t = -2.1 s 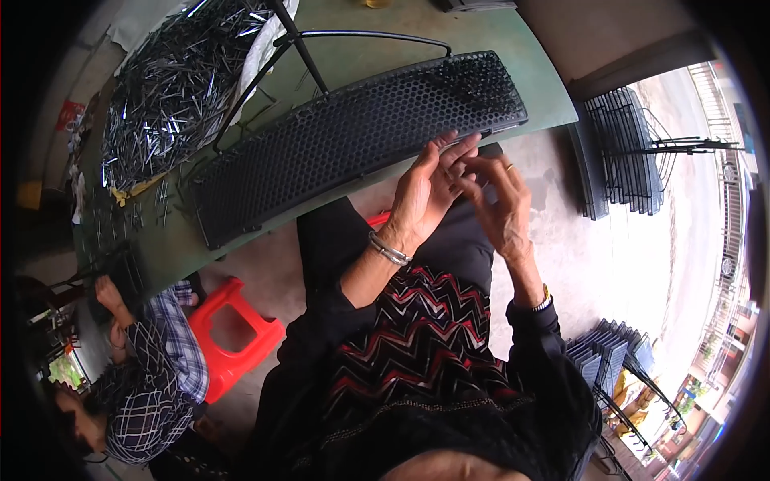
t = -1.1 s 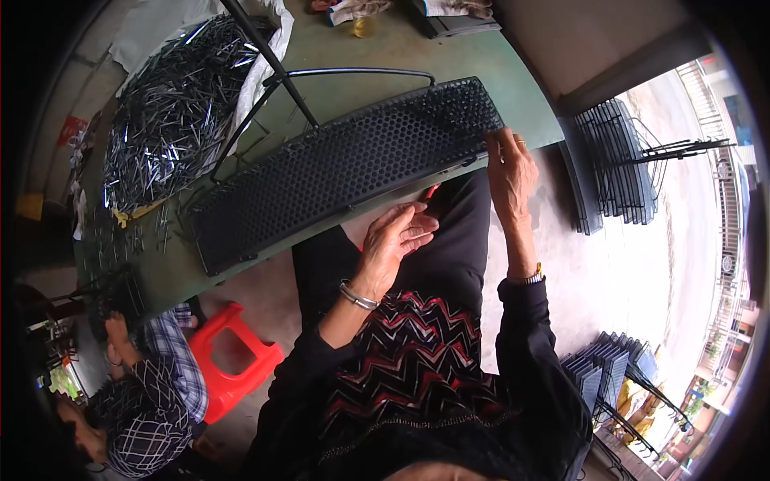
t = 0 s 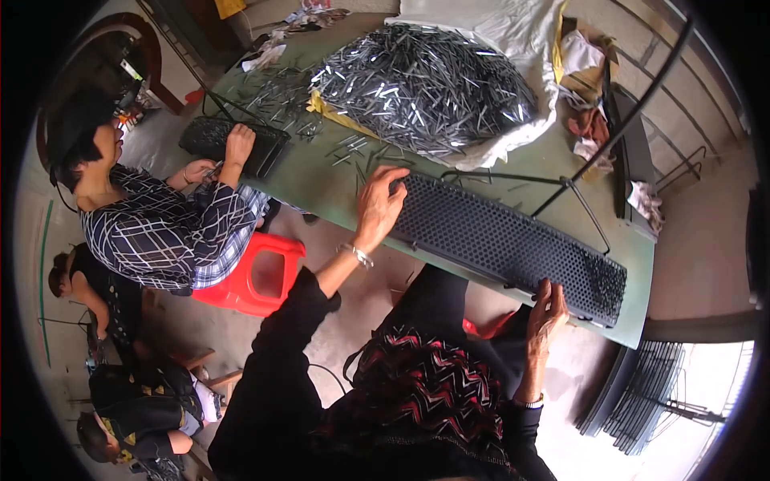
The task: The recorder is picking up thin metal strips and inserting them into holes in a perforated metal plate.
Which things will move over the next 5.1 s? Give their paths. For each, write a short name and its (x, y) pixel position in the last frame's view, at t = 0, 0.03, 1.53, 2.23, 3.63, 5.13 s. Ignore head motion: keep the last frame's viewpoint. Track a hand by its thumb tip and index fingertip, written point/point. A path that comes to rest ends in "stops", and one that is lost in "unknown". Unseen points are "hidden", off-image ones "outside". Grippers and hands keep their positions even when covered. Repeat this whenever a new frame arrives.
left hand: (403, 186)/(405, 177) (402, 177)/(404, 166) (457, 99)/(437, 84) (434, 84)/(411, 75) (430, 81)/(405, 67) (414, 77)/(405, 80)

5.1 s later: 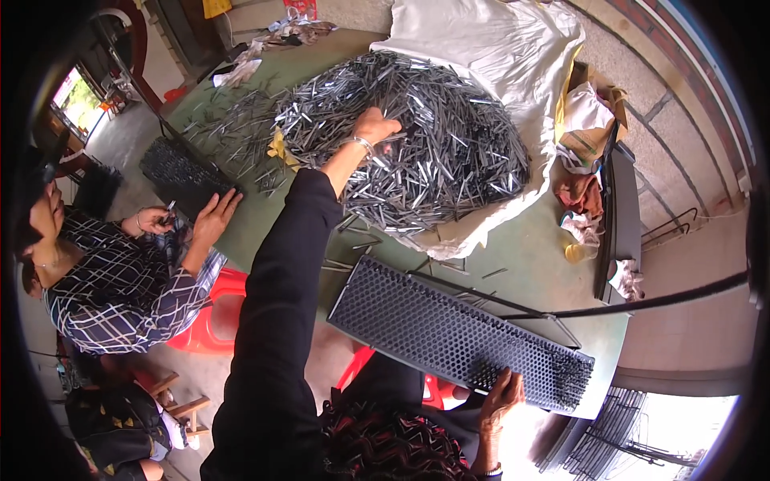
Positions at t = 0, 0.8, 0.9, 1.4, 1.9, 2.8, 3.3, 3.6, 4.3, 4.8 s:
bundle of thin metal strips: (387, 117) (418, 175) (417, 177) (391, 192) (367, 203) (359, 225) (361, 228) (366, 220) (356, 217) (367, 224)
left hand: (396, 128)/(386, 129) (420, 149)/(419, 160) (419, 151)/(419, 161) (400, 169)/(399, 174) (377, 200)/(369, 200) (376, 225)/(363, 202) (378, 231)/(370, 218) (381, 225)/(374, 215) (349, 196)/(356, 198) (356, 199)/(366, 197)
right hand: (508, 372)/(505, 382) (416, 178)/(425, 175) (419, 177)/(426, 176) (393, 187)/(399, 185) (349, 190)/(380, 176) (352, 204)/(352, 206) (364, 204)/(358, 208) (379, 188)/(370, 196) (357, 189)/(361, 197) (354, 170)/(365, 188)

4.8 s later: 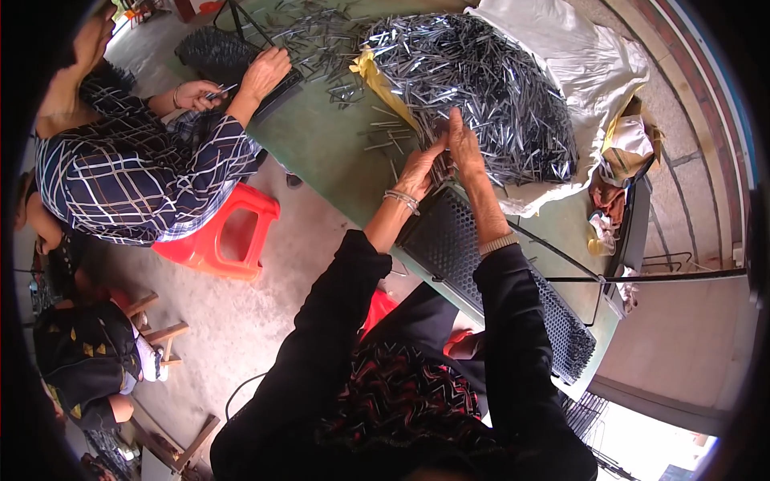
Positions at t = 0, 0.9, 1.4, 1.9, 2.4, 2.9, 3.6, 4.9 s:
bundle of thin metal strips: (440, 162) (431, 163) (426, 162) (403, 154) (402, 160) (403, 167) (371, 152) (515, 321)
thin metal strip: hidden hidden hidden hidden hidden (437, 194) (480, 229) hidden
left hand: (439, 136)/(447, 138) (447, 170)/(434, 149) (442, 168)/(436, 159) (405, 129)/(402, 134) (405, 134)/(401, 140) (409, 144)/(406, 148) (387, 143)/(382, 144) (535, 321)/(525, 329)
right hand: (450, 108)/(443, 130) (444, 136)/(432, 144) (470, 154)/(463, 156) (398, 227)/(413, 219) (437, 205)/(444, 199) (446, 207)/(440, 207) (488, 248)/(482, 244) (552, 322)/(542, 315)

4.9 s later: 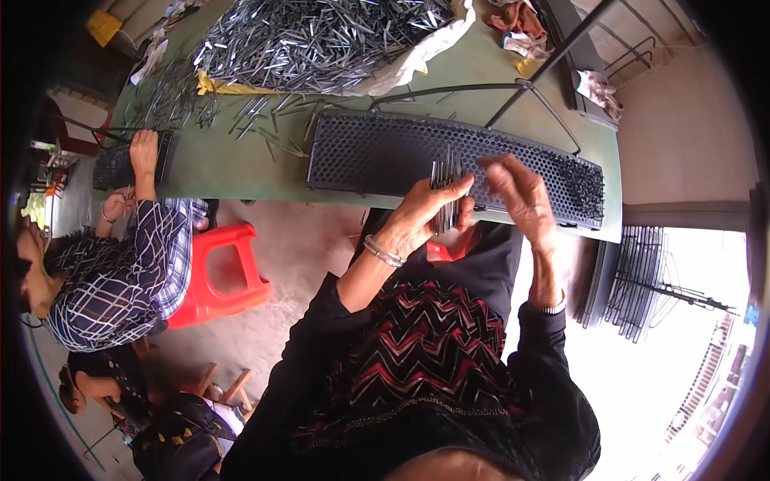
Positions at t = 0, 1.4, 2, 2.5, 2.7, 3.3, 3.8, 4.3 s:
bundle of thin metal strips: (446, 190) (481, 180) (491, 199) (469, 229) (453, 225) (421, 149) (418, 115) (400, 107)
thin metal strip: hidden hidden hidden hidden hidden hidden (378, 116) (352, 127)
left hand: (468, 178)/(468, 192) (503, 180)/(502, 179) (506, 210)/(500, 216) (493, 229)/(492, 230) (482, 231)/(482, 230) (444, 94)/(448, 154) (398, 76)/(405, 126) (342, 94)/(356, 100)
right hand: (491, 167)/(483, 166) (519, 185)/(498, 178) (545, 167)/(516, 147) (485, 228)/(481, 179) (473, 229)/(470, 185) (440, 158)/(430, 124) (405, 132)/(412, 135) (385, 125)/(402, 140)

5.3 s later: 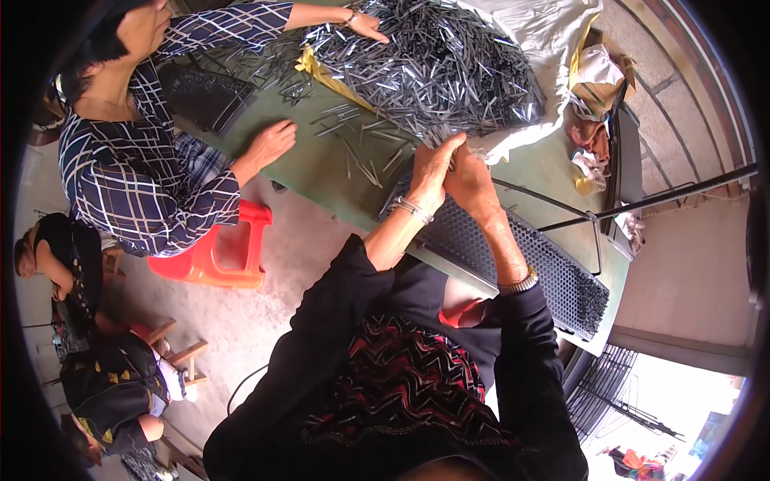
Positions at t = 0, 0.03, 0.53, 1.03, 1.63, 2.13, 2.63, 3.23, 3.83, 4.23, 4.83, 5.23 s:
bundle of thin metal strips: (446, 147) (445, 146) (427, 135) (433, 133) (387, 139) (343, 147) (351, 147) (381, 134) (475, 251) (463, 259) stops
left hand: (467, 136)/(458, 131) (464, 133)/(456, 131) (421, 106)/(424, 111) (447, 114)/(446, 118) (408, 137)/(403, 138) (359, 143)/(347, 135) (365, 150)/(353, 145) (386, 113)/(389, 118) (495, 261)/(494, 260) (482, 259)/(484, 258) stops
right hand: (443, 162)/(453, 150) (443, 161)/(455, 149) (435, 140)/(442, 136) (480, 129)/(450, 124) (433, 131)/(407, 137) (366, 138)/(370, 138) (359, 131)/(357, 127) (420, 142)/(417, 136) (504, 219)/(495, 221) (527, 211)/(521, 211) (491, 203)/(495, 195) (492, 256)/(490, 257)

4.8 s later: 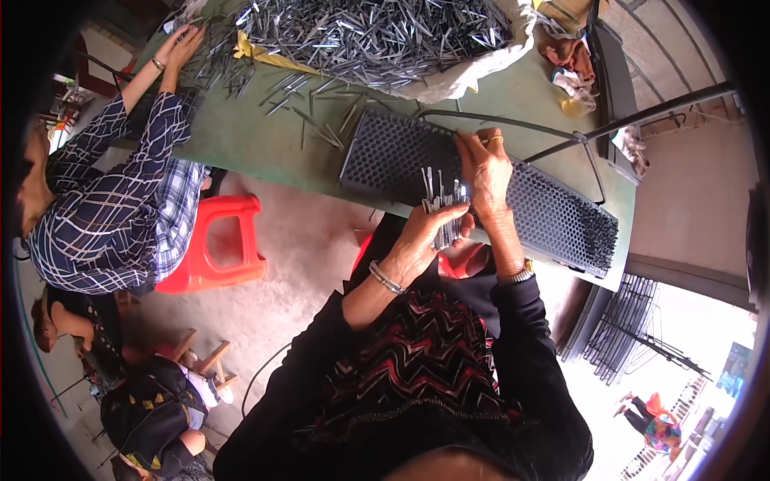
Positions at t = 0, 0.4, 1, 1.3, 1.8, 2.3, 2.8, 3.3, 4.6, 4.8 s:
left hand: (464, 205)/(467, 207) (464, 204)/(468, 207) (456, 195)/(463, 195) (456, 195)/(461, 195) (460, 198)/(462, 198) (463, 201)/(466, 198) (457, 190)/(467, 195) (469, 199)/(473, 202) (461, 196)/(464, 198) (460, 199)/(469, 199)
right hand: (463, 140)/(466, 130) (472, 198)/(471, 200) (499, 155)/(496, 157) (488, 138)/(489, 135) (476, 145)/(478, 136) (475, 191)/(471, 194) (475, 208)/(475, 194) (488, 189)/(486, 185) (507, 159)/(506, 159) (501, 143)/(503, 141)

